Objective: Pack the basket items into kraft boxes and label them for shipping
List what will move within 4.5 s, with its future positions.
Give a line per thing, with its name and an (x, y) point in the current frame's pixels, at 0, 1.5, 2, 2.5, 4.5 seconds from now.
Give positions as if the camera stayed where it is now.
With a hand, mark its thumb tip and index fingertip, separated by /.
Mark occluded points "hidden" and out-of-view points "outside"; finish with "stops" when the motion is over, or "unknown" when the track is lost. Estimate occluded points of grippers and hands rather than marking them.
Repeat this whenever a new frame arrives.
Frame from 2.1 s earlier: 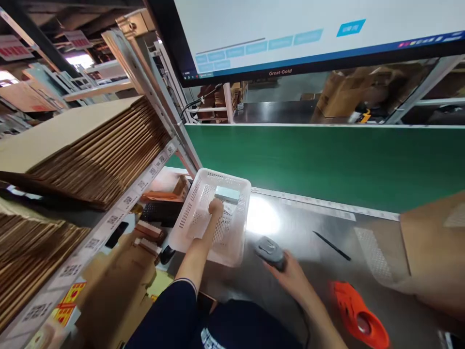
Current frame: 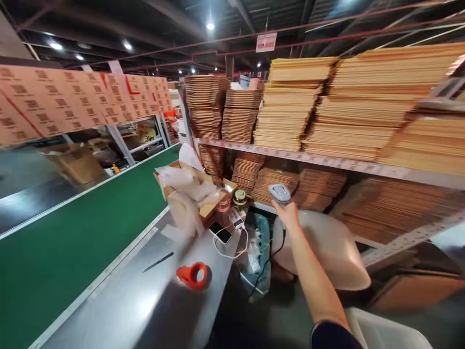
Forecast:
small teal box: hidden (146, 326) (140, 342) (140, 342) hidden
gray barcode scanner: (280, 194) (202, 239) stops
crumpled bubble wrap scrap: (177, 178) (177, 178) (178, 176) (188, 152) outside
right hand: (271, 200)/(273, 196) (206, 249)/(206, 248) (184, 188)/(185, 186) (200, 160)/(198, 159) unknown

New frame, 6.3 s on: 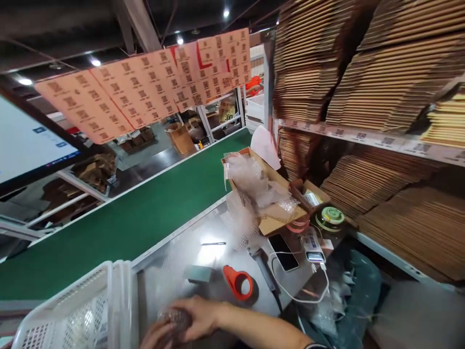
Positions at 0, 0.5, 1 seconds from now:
crumpled bubble wrap scrap: (174, 321) (277, 122) (248, 168)
right hand: (175, 346)/(161, 320) (278, 154)/(273, 146) (258, 189)/(258, 190)

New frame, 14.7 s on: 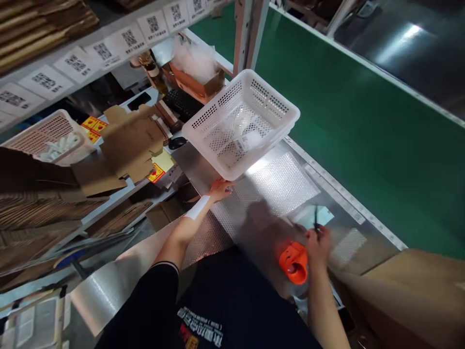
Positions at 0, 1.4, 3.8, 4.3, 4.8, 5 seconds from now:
small teal box: (315, 217) (315, 217) (318, 222) (318, 225) (327, 263) (312, 218)
thin black knife: (316, 221) (245, 216) (332, 225) (333, 233) (348, 285) (331, 228)
flat bubble wrap sheet: (276, 186) (272, 189) (279, 191) (269, 213) (275, 203) (277, 200)
left hand: (229, 193)/(234, 187) (227, 192)/(233, 187) (250, 208)/(251, 211) (274, 184)/(271, 185) unknown
right hand: (307, 228)/(307, 222) (248, 227)/(246, 217) (315, 225)/(324, 230) (313, 229)/(323, 232) (322, 274)/(335, 275) (313, 233)/(321, 230)

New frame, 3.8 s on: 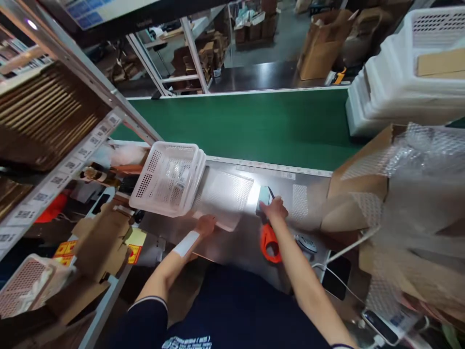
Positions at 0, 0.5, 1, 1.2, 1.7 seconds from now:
small teal box: (264, 199) (265, 201) (277, 224) (252, 198) (223, 189)
thin black knife: (272, 194) (277, 199) (298, 228) (266, 197) (229, 183)
flat bubble wrap sheet: (225, 197) (210, 218) (226, 207) (230, 204) (236, 224)
left hand: (212, 224)/(215, 226) (198, 196)/(199, 198) unknown
right hand: (261, 202)/(272, 200) (263, 206)/(272, 202) (279, 234)/(289, 229) (259, 209)/(262, 203) (230, 190)/(231, 187)

